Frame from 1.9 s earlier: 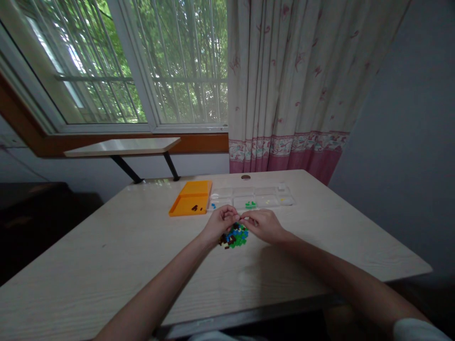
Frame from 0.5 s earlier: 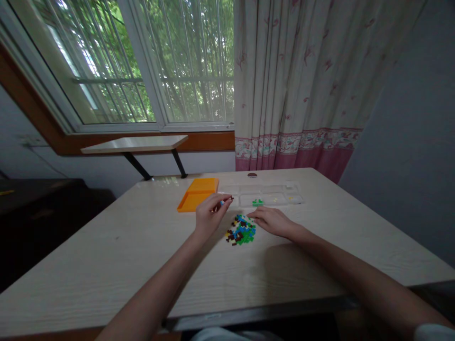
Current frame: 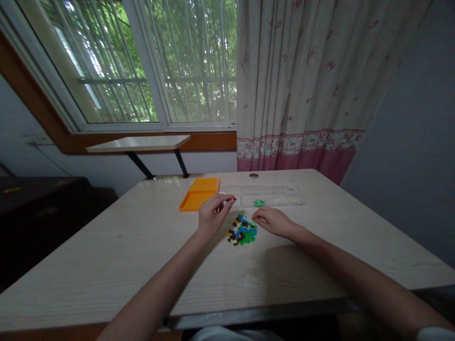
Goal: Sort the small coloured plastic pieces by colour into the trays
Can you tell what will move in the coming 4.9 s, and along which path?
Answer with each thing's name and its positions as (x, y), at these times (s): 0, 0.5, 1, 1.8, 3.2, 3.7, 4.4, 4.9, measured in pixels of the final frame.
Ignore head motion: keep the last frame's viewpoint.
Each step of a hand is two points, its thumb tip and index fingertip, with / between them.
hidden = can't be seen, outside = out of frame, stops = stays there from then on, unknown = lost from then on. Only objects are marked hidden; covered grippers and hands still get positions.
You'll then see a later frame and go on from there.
small dark brown plastic piece: (235, 199) (208, 202) stops
small pale plastic piece: hidden hidden (252, 217) (248, 216) (270, 195) (263, 195) hidden hidden
left hand: (233, 202)/(234, 199) (207, 200)/(206, 200) (234, 212)/(235, 212) (246, 221)/(247, 220) (233, 217)/(237, 218) (232, 216)/(235, 217) (237, 214)/(236, 217) (245, 218)/(247, 218)
right hand: (258, 220)/(253, 221) (258, 220)/(252, 220) (253, 221)/(253, 220) (251, 220)/(249, 218) (273, 198)/(271, 197) (266, 197)/(265, 197) (254, 218)/(251, 218) (251, 221)/(250, 219)

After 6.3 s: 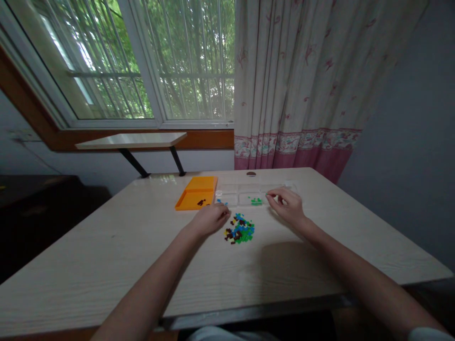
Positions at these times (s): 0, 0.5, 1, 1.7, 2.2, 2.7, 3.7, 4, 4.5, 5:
small pale yellow plastic piece: hidden hidden hidden hidden (246, 214) (247, 215) (246, 215) (247, 216) (251, 212) (273, 191)
left hand: (230, 214)/(228, 218) (230, 220)/(234, 222) (231, 218)/(234, 220) (232, 215)/(233, 218) (247, 215)/(246, 218) (249, 218)/(247, 219) (247, 218)/(245, 220) (247, 216)/(245, 220) (245, 213)/(243, 216) (239, 217)/(238, 220)
right hand: (268, 198)/(267, 197) (266, 200)/(263, 199) (263, 198)/(261, 198) (250, 219)/(248, 220) (249, 218)/(247, 215) (250, 218)/(247, 217) (250, 219)/(247, 218) (250, 219)/(248, 217) (253, 214)/(252, 214) (275, 193)/(275, 193)

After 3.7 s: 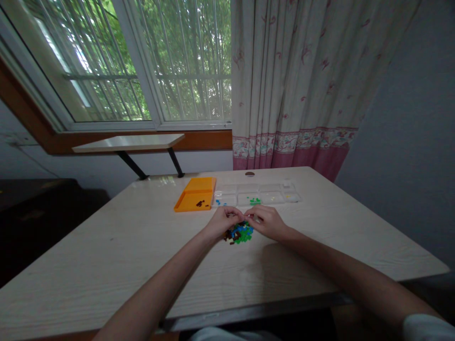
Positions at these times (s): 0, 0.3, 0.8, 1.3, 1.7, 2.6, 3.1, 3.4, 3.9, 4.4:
small pale yellow plastic piece: (245, 215) (245, 216) (249, 212) (271, 191) (271, 191) (294, 187) hidden hidden hidden hidden
left hand: (246, 218)/(243, 221) (245, 216)/(244, 220) (243, 213)/(241, 216) (238, 218)/(237, 220) (236, 219)/(237, 220) (225, 241)/(224, 235) (227, 249)/(225, 231) (235, 244)/(230, 234) (238, 226)/(231, 230) (242, 227)/(241, 228)
right hand: (248, 219)/(245, 218) (248, 219)/(246, 218) (252, 214)/(251, 214) (273, 193)/(272, 193) (274, 193)/(273, 192) (296, 190)/(294, 190) (255, 236)/(255, 231) (249, 240)/(248, 236) (254, 233)/(253, 229) (253, 228)/(251, 229)

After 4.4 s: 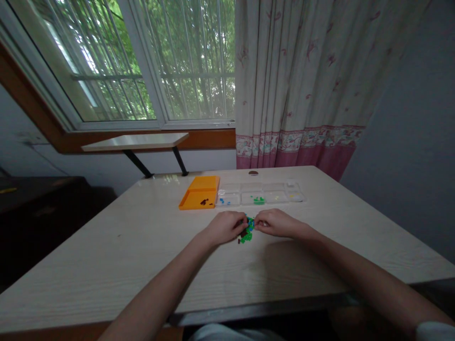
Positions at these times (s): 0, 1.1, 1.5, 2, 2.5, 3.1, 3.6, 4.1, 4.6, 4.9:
small green plastic piece: (250, 220) (250, 217) (254, 210) (272, 191) (267, 192) (257, 193) stops
small blue plastic piece: hidden hidden hidden hidden hidden (247, 216) (249, 215) (246, 212) (237, 197) (237, 197)
left hand: (247, 226)/(246, 226) (251, 221)/(249, 218) (248, 218)/(248, 217) (236, 219)/(240, 222) (244, 225)/(248, 225) (244, 215)/(245, 220) (247, 217)/(247, 218) (243, 213)/(244, 211) (233, 203)/(234, 200) (234, 202)/(234, 199)
right hand: (258, 227)/(255, 227) (254, 220)/(252, 217) (259, 213)/(256, 211) (275, 196)/(273, 192) (271, 195)/(269, 193) (253, 218)/(248, 213) (253, 218)/(250, 215) (254, 216)/(251, 212) (259, 218)/(253, 218) (258, 220)/(252, 221)

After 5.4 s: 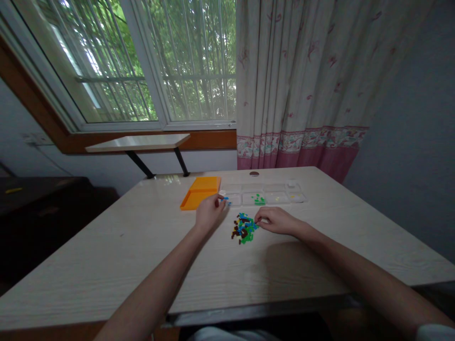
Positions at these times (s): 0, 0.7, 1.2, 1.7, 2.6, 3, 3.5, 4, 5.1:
small dark brown plastic piece: hidden hidden (251, 219) (252, 217) (237, 200) (239, 201) (236, 200) (208, 200) (209, 200)
left hand: (225, 200)/(224, 200) (240, 214)/(242, 215) (248, 222)/(250, 219) (249, 221)/(252, 218) (236, 204)/(236, 202) (238, 205)/(237, 203) (234, 202)/(235, 200) (203, 196)/(203, 196) (247, 223)/(249, 224)
right hand: (260, 223)/(256, 223) (261, 223)/(257, 223) (258, 220)/(257, 219) (253, 221)/(254, 219) (255, 220)/(247, 219) (257, 221)/(246, 220) (255, 223)/(246, 221) (255, 224)/(248, 222) (255, 222)/(251, 222)

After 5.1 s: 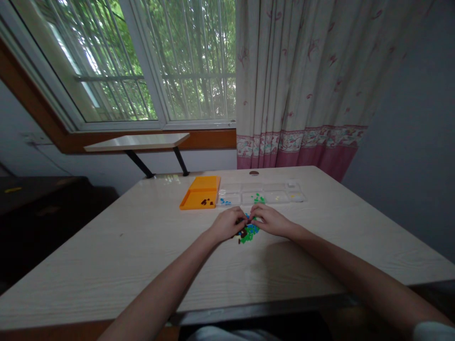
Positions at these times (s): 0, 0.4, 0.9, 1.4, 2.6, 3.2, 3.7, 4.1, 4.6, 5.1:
small dark brown plastic piece: (249, 221) (249, 221) (248, 221) (249, 220) (234, 197) (230, 193) (201, 197) stops
left hand: (246, 222)/(248, 224) (246, 222)/(248, 223) (246, 222)/(248, 223) (246, 219)/(247, 222) (232, 200)/(233, 196) (228, 196)/(229, 191) (200, 195)/(198, 195) (199, 193)/(198, 194) (244, 218)/(243, 216) (247, 221)/(247, 220)

